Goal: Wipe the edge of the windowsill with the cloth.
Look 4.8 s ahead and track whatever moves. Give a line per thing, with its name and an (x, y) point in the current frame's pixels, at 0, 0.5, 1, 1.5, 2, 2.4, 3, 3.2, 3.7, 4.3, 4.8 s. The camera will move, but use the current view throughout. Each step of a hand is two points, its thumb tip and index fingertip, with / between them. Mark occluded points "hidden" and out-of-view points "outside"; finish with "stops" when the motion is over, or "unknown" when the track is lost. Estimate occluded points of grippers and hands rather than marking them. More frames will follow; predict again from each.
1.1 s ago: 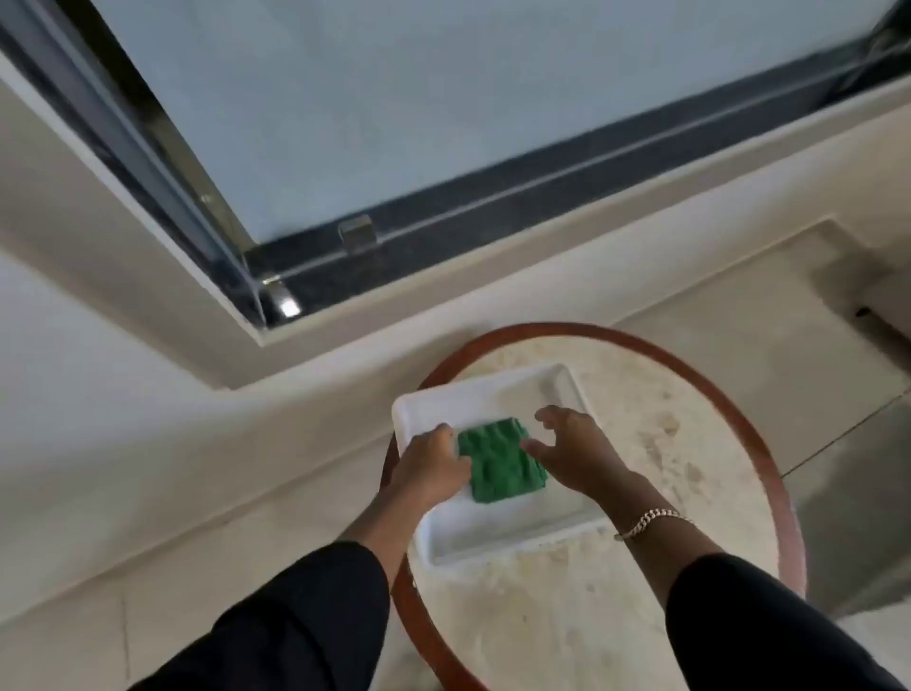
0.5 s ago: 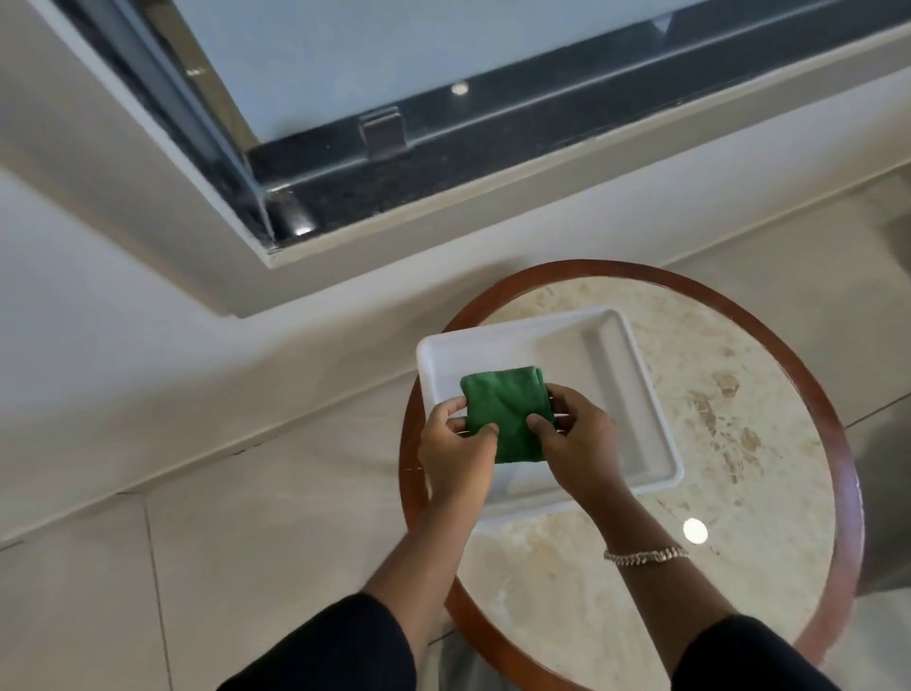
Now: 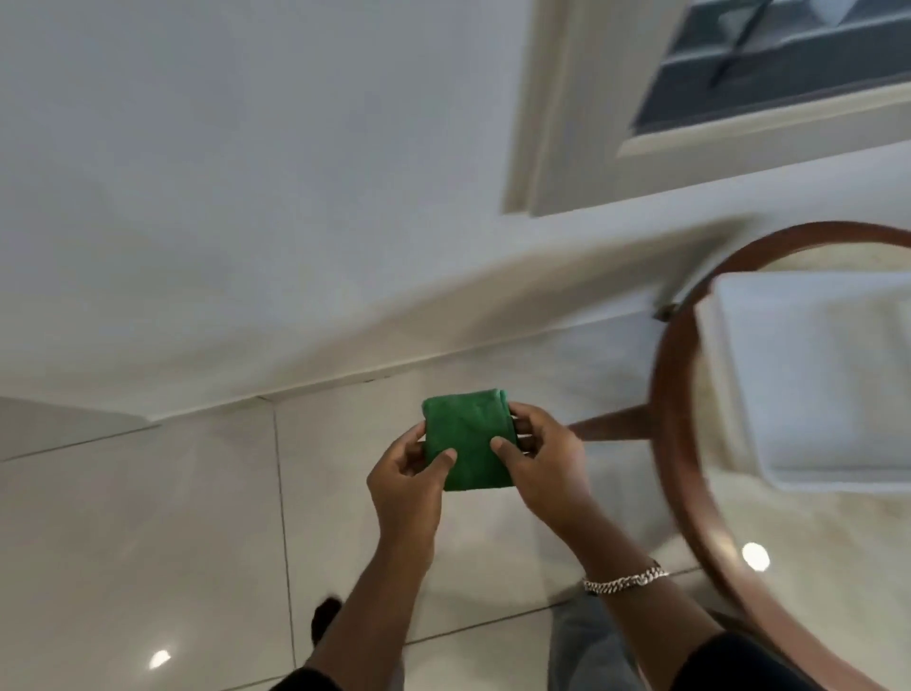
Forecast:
green cloth: (470, 439) (359, 432) (373, 406) (380, 398) (376, 398) (420, 389) (400, 396) (352, 402) (348, 404) (352, 402) (416, 379)
left hand: (451, 458)/(427, 422) (349, 442)/(337, 426) (338, 431)/(321, 406) stops
right hand: (496, 440)/(500, 408) (373, 430)/(375, 411) (354, 418)/(359, 401) (360, 406)/(367, 388) (361, 408)/(364, 387) (405, 393)/(411, 375) (383, 400)/(388, 382) (339, 407)/(336, 393) (335, 414)/(336, 396) (343, 406)/(341, 391) (412, 381)/(413, 368)

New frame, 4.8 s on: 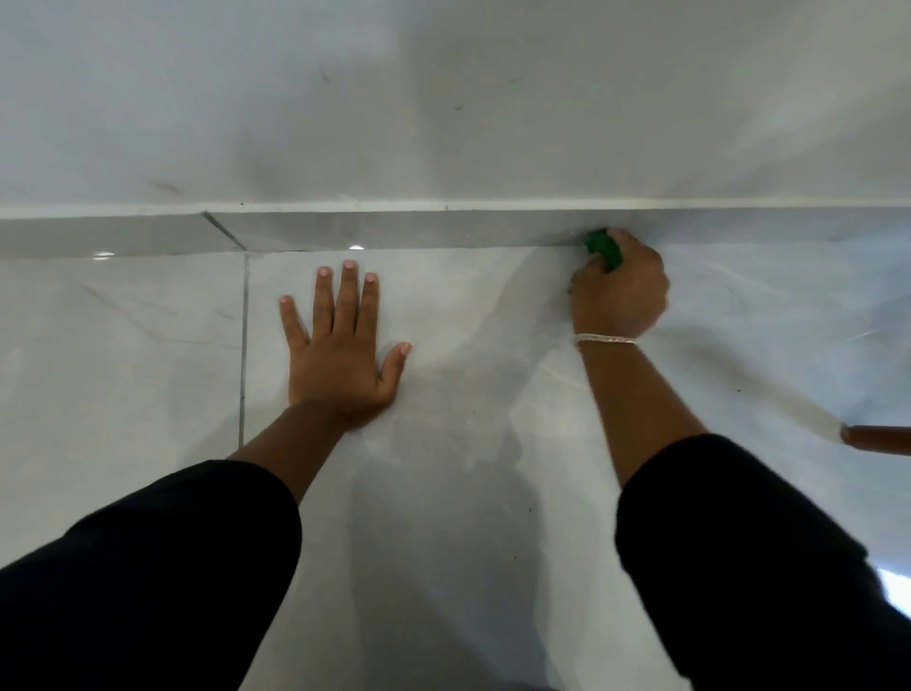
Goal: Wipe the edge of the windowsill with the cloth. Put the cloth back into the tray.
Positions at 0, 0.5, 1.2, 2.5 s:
green cloth: (608, 256) (513, 259) (424, 245) hidden
left hand: (401, 343)/(365, 277) (403, 343)/(367, 277) (392, 328)/(357, 264) unknown
right hand: (600, 259)/(602, 231) (543, 238)/(553, 243) (454, 243)/(469, 240) unknown

